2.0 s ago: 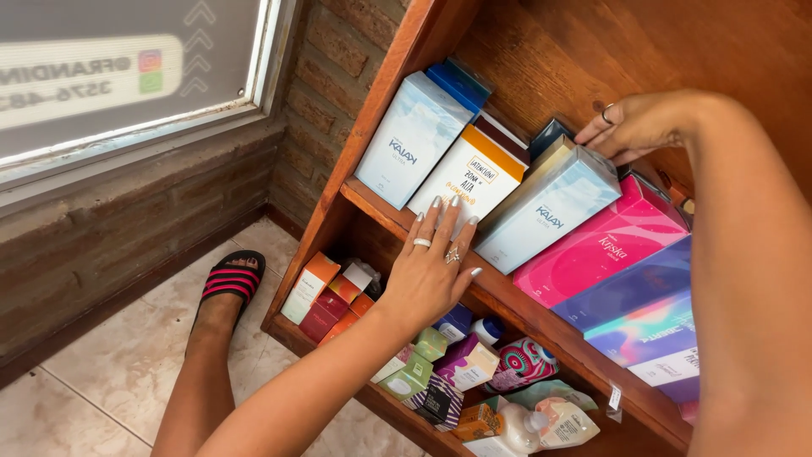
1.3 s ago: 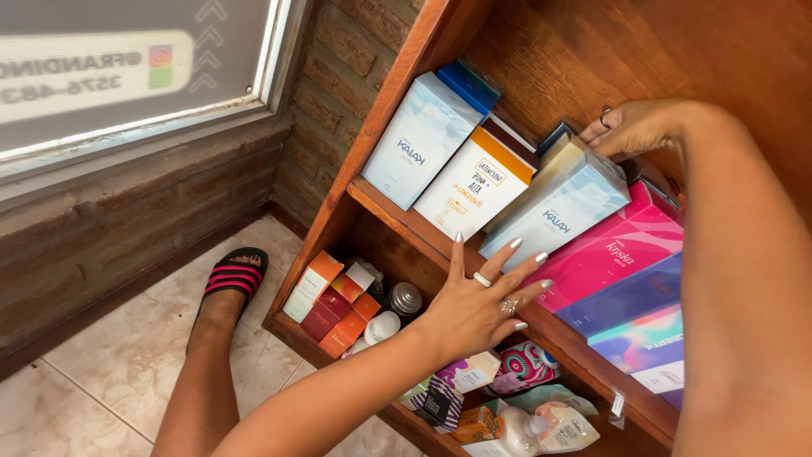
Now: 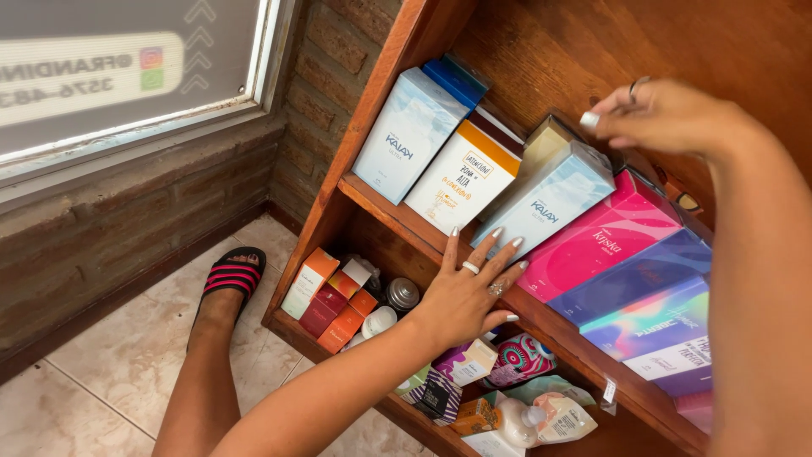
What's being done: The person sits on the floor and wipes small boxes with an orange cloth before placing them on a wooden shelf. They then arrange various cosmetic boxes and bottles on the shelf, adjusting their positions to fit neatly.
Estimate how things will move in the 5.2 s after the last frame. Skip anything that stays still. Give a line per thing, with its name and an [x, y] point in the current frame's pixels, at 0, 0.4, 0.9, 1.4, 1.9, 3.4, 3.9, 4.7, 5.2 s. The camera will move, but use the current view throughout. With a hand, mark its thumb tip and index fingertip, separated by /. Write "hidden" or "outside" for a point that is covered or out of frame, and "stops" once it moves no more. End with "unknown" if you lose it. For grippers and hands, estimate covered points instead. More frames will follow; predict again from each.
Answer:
narrow pale blue Kaiak box: [546, 204] [538, 203] [524, 186] [530, 192] stops
left hand: [514, 317]/[525, 265] [464, 258]/[453, 206] [462, 257]/[448, 205] [480, 262]/[455, 211] [484, 259]/[449, 206] [491, 335]/[510, 292] stops
right hand: [597, 128]/[590, 125] [571, 191]/[575, 175] [555, 177]/[562, 147] [566, 183]/[568, 156] [559, 179]/[561, 146] [602, 138]/[635, 147] [596, 127]/[633, 146] [609, 150]/[637, 184] [591, 148]/[636, 168]

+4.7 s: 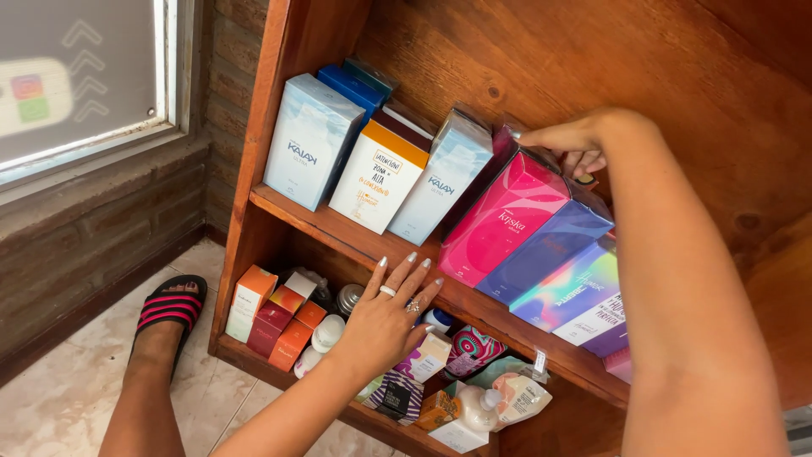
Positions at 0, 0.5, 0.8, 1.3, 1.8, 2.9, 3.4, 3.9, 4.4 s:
bright pink Kriska box: [505, 218] [505, 218] [505, 218] [505, 218] [501, 219] [482, 210] stops
black wrapped box: [537, 155] [528, 154] [521, 151] [513, 145] stops
right hand: [512, 137]/[546, 166] [491, 136]/[541, 152] [492, 136]/[540, 150] [493, 120]/[556, 150] [535, 205]/[537, 163] [512, 195]/[512, 155] [510, 189]/[511, 139] [595, 161]/[600, 158] [543, 156]/[593, 153]

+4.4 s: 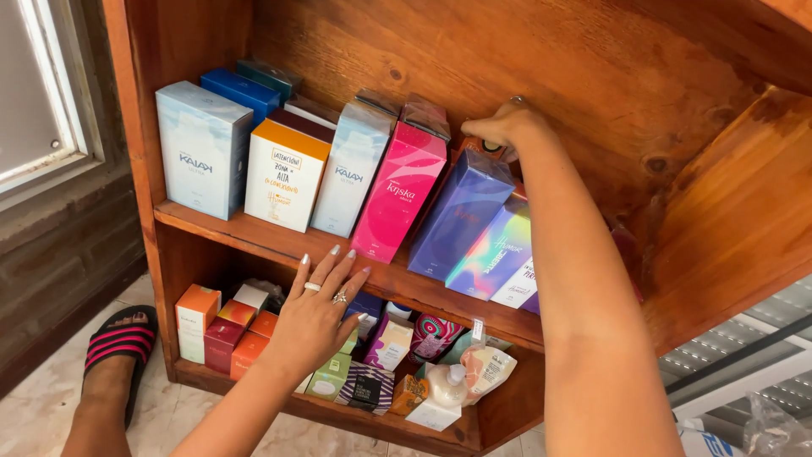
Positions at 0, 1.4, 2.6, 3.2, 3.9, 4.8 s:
blue Kriska box: [461, 215] [461, 215] [473, 291] [466, 292] [480, 256] [434, 234]
orange box with oval emblem: [486, 145] [471, 134] stops
coral red box: hidden hidden [454, 200] [445, 194] [459, 182] hidden
left hand: [362, 315]/[369, 270] [368, 315]/[371, 271] [460, 317]/[493, 301] [452, 311]/[481, 298] [459, 276]/[486, 211] [435, 210]/[448, 162]
right hand: [459, 131]/[510, 122] [476, 106]/[504, 133] [474, 193]/[478, 159] [461, 187]/[480, 167] [533, 156]/[526, 142] [391, 305]/[404, 270]

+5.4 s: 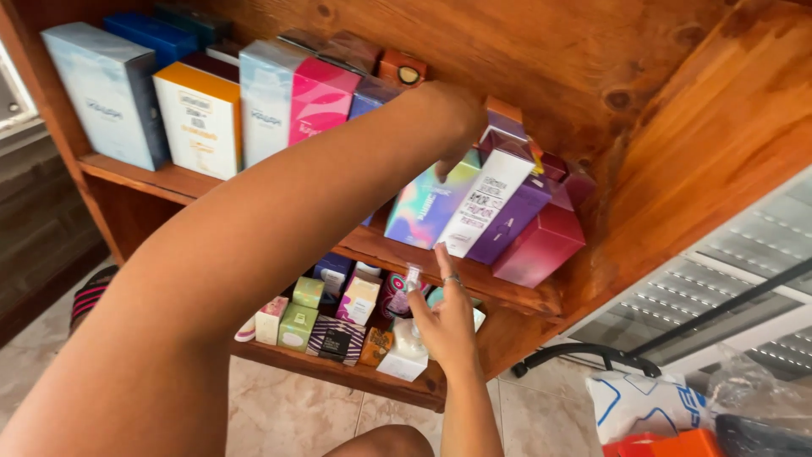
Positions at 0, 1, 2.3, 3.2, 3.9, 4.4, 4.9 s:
holographic Humor box: [431, 201] [423, 200] [430, 180] stops
left hand: [435, 189]/[458, 142] [452, 163]/[463, 139] [498, 240]/[479, 247] [454, 254]/[450, 255] stops
right hand: [413, 288]/[441, 243] [403, 286]/[425, 236] [585, 122]/[562, 117] [441, 119]/[464, 119] [431, 123]/[456, 123] [465, 111]/[474, 126] [486, 113]/[533, 115]

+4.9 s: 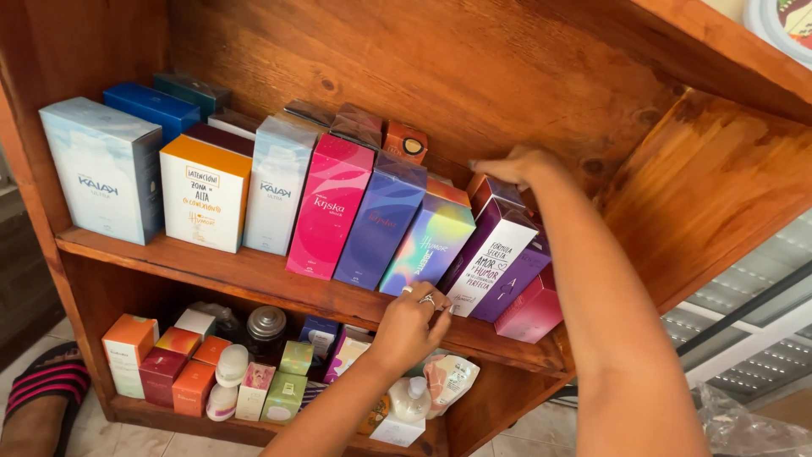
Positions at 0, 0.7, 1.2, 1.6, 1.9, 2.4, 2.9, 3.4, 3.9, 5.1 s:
slim orange-topped box: [485, 185] [472, 175] [478, 166] stops
slim purple-topped white box: [502, 193] [502, 193] [501, 195] [490, 195] [489, 182] stops
left hand: [445, 311]/[443, 311] [444, 311]/[438, 314] [442, 308]/[439, 309] [443, 308]/[438, 311] [442, 308]/[438, 310] [440, 308]/[437, 309] [438, 307]/[436, 307] [429, 305]/[429, 302] stops
right hand: [471, 172]/[511, 172] [463, 172]/[497, 159] [480, 190]/[510, 189] [462, 189]/[500, 181] [478, 176]/[526, 183] [474, 208]/[518, 200] [475, 187]/[518, 186] [516, 180]/[529, 195] [503, 192]/[506, 193] [513, 179]/[524, 185]

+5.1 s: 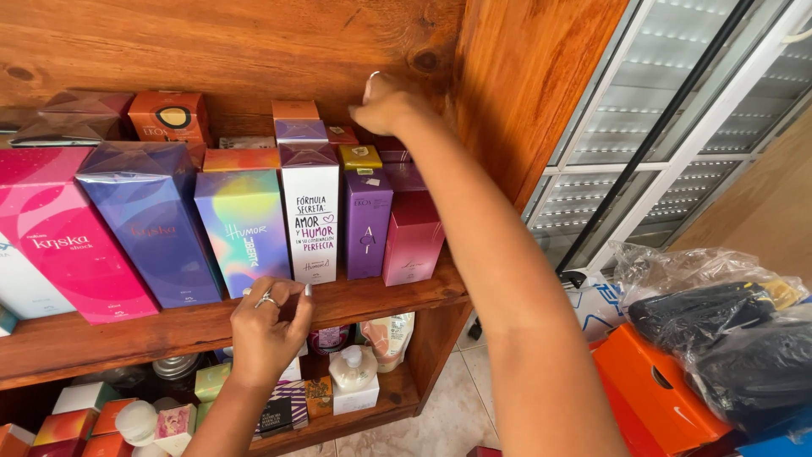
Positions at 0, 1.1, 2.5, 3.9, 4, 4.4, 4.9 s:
small yellow box: [360, 157] [354, 154] [345, 151] stops
slim purple box: [368, 223] [368, 223] [359, 216] [348, 218] stops
rose red gradient box: [414, 240] [414, 240] [414, 240] [403, 233] stops
right hand: [350, 112]/[371, 113] [372, 172]/[358, 146] [370, 208]/[371, 171] [428, 211]/[414, 214] [424, 206]/[410, 210] [414, 199]/[399, 210] [413, 187]/[391, 201]

